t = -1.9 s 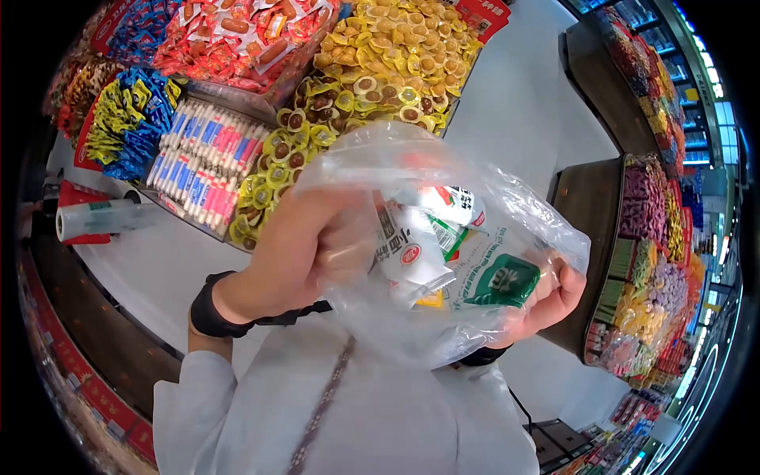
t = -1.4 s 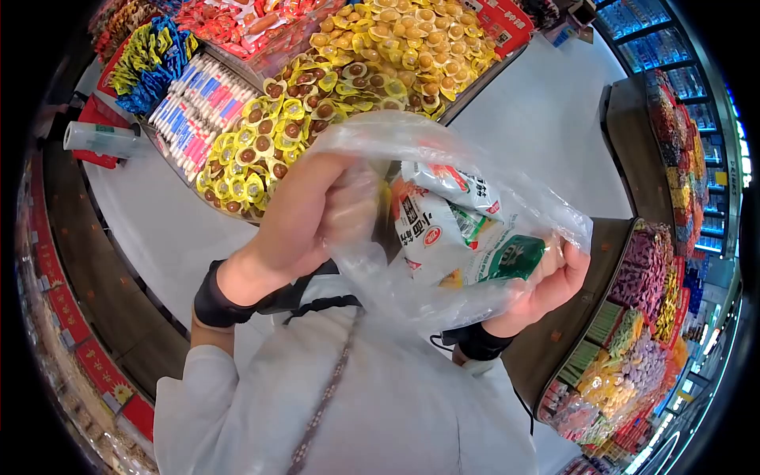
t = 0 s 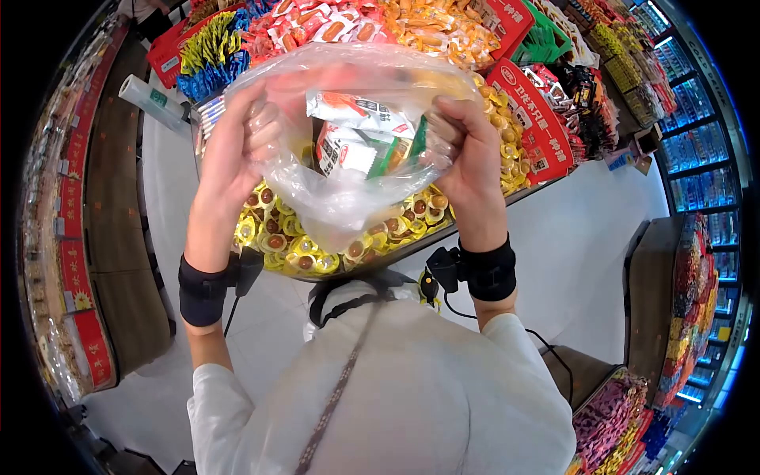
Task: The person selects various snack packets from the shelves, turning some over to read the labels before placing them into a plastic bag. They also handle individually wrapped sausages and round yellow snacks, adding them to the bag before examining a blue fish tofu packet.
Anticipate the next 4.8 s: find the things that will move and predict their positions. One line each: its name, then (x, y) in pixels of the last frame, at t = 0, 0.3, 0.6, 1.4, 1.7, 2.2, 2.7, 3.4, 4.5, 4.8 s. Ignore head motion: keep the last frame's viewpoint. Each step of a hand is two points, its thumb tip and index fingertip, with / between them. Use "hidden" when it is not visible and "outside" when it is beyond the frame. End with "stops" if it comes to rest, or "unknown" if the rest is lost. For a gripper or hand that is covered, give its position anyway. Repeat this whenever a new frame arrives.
clear plastic bag of snacks: (350, 140) (339, 150) (341, 134) (350, 132) (350, 129) (347, 144) stops
left hand: (262, 84)/(241, 119) (260, 107)/(260, 118) (259, 87)/(256, 103) (275, 105)/(254, 85) (345, 165)/(353, 135) (333, 222)/(340, 210) (345, 215)/(345, 179) (306, 245)/(303, 214) (436, 222)/(434, 205) (438, 217)/(436, 201)
right hand: (443, 96)/(455, 113) (403, 110)/(415, 121) (413, 94)/(415, 102) (430, 90)/(434, 87) (427, 91)/(434, 80) (428, 101)/(430, 94) (450, 131)/(448, 124) (407, 187)/(407, 183) (433, 58)/(431, 53) (390, 50)/(390, 44)

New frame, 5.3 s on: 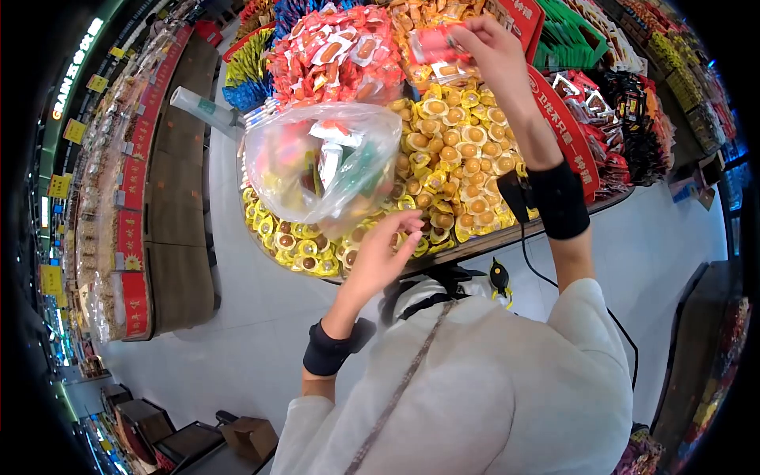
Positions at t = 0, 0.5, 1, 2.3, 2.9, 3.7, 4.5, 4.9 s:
red-wrapped mini sausage: (432, 44) (465, 204) (452, 176) (442, 184) (442, 174) (436, 191) (444, 198) (438, 212)
left hand: (418, 233)/(417, 214) (457, 212)/(451, 196) (439, 190)/(439, 179) (425, 199)/(436, 195) (434, 202)/(422, 181) (431, 204)/(424, 186) (428, 206)/(434, 201) (436, 220)/(430, 206)
right hand: (455, 32)/(456, 35) (469, 182)/(471, 180) (467, 159)/(466, 158) (462, 159)/(452, 161) (462, 164)/(465, 168) (460, 186)/(458, 179) (460, 181)/(460, 183) (463, 189)/(457, 189)

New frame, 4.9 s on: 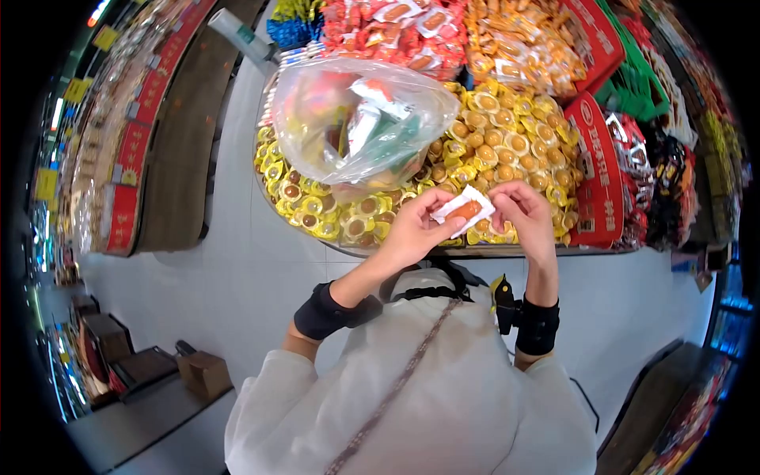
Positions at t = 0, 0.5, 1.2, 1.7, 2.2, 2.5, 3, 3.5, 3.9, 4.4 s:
red-wrapped mini sausage: (464, 211) (313, 108) hidden hidden hidden (371, 144) stops
left hand: (462, 220)/(459, 204) (324, 124)/(316, 95) (366, 128)/(383, 116) (398, 119)/(381, 121) (401, 171)/(392, 168) (368, 52)/(352, 48) outside (377, 2)/outside (378, 1)/outside outside
right hand: (498, 197)/(492, 195) (522, 199)/(513, 198) (530, 196)/(519, 195) (529, 194)/(517, 194) (524, 191)/(514, 192) (523, 192)/(513, 191) (516, 184)/(506, 186) (524, 188)/(514, 188) (528, 190)/(516, 190) (549, 164)/(537, 165)

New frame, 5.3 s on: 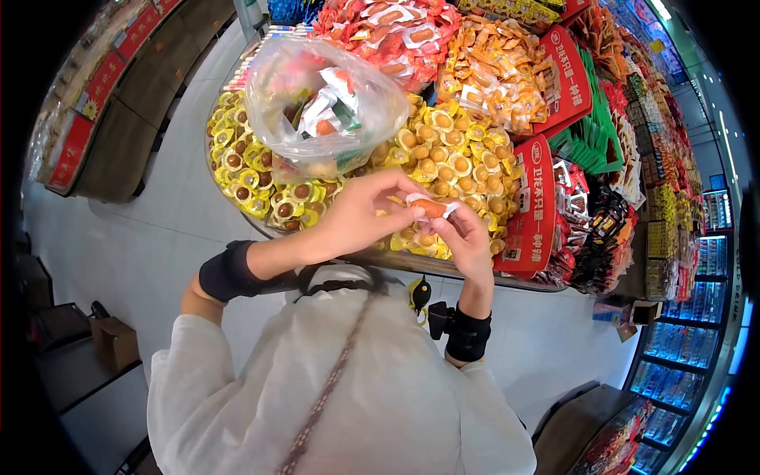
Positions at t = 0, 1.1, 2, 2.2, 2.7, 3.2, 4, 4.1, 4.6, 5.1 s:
red-wrapped mini sausage: (430, 208) (431, 221) (434, 223) (434, 223) (435, 222) (420, 226) (328, 76) (328, 77) (312, 96) (297, 116)
left hand: (418, 210)/(422, 197) (410, 238)/(409, 237) (415, 242)/(410, 238) (415, 242)/(413, 237) (414, 241)/(410, 235) (399, 243)/(404, 222) (304, 97)/(305, 85) (308, 98)/(307, 85) (364, 150)/(364, 134) (402, 224)/(401, 215)
right hand: (434, 223)/(429, 211) (458, 201)/(450, 213) (460, 202)/(451, 211) (460, 201)/(452, 210) (460, 202)/(451, 211) (438, 214)/(433, 215) (459, 206)/(444, 209) (460, 206)/(446, 209) (459, 208)/(446, 210) (458, 215)/(447, 219)

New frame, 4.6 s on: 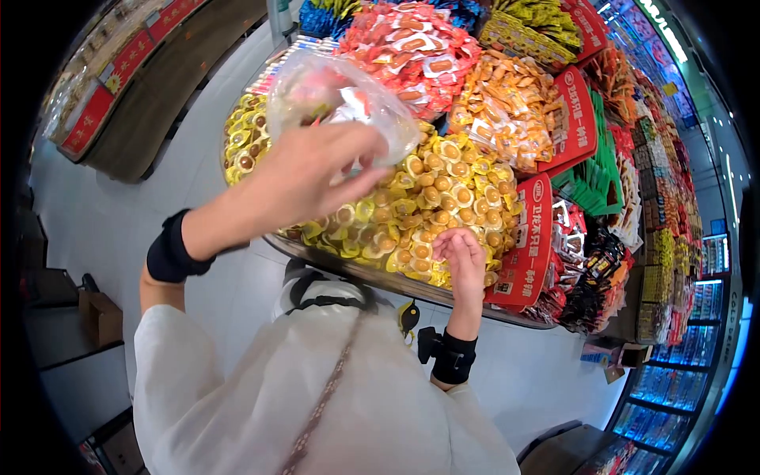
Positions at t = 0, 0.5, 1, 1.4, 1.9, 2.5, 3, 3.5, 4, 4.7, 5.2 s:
red-wrapped mini sausage: (331, 113) (314, 130) stops
orange-wrapped mini sausage: hidden hidden hidden (520, 137) (530, 127) (441, 220) (426, 223) (410, 231) (404, 230) (411, 239) (384, 234)
left hand: (374, 171)/(375, 157) (400, 246)/(400, 237) (382, 232)/(382, 222) (383, 229)/(389, 221) (371, 233)/(376, 226) (403, 237)/(412, 210) (407, 230)/(403, 228) (393, 238)/(390, 236) (382, 234)/(383, 231) (386, 231)/(398, 228) (381, 246)/(386, 227)
right hand: (457, 237)/(444, 238) (454, 244)/(443, 246) (483, 183)/(480, 181) (515, 141)/(521, 126) (532, 127)/(535, 127) (452, 222)/(455, 217) (444, 222)/(445, 220) (431, 222)/(433, 228) (430, 228)/(427, 231) (433, 230)/(432, 234) (409, 239)/(410, 240)

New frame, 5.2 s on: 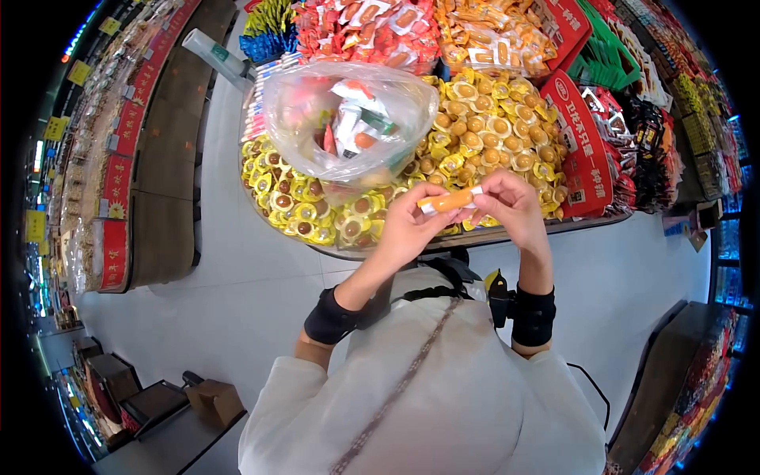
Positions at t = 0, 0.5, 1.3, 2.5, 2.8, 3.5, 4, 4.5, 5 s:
orange-wrapped mini sausage: (450, 201) (401, 222) (367, 115) stops
orange-wrapped mini sausage: hidden hidden hidden hidden hidden hidden (471, 3) outside (493, 39)
left hand: (454, 214)/(449, 194) (395, 235)/(389, 216) (355, 118)/(366, 107) (430, 204)/(434, 191) (465, 212)/(466, 202) (441, 205)/(442, 197) (429, 199)/(431, 192) (447, 201)/(450, 195) (376, 225)/(375, 213)
right hand: (478, 196)/(479, 196) (478, 202)/(473, 203) (494, 205)/(486, 205) (505, 193)/(497, 196) (515, 125)/(510, 131) (473, 7)/(475, 2) (472, 8)/(472, 4) outside (517, 45)/(513, 44)

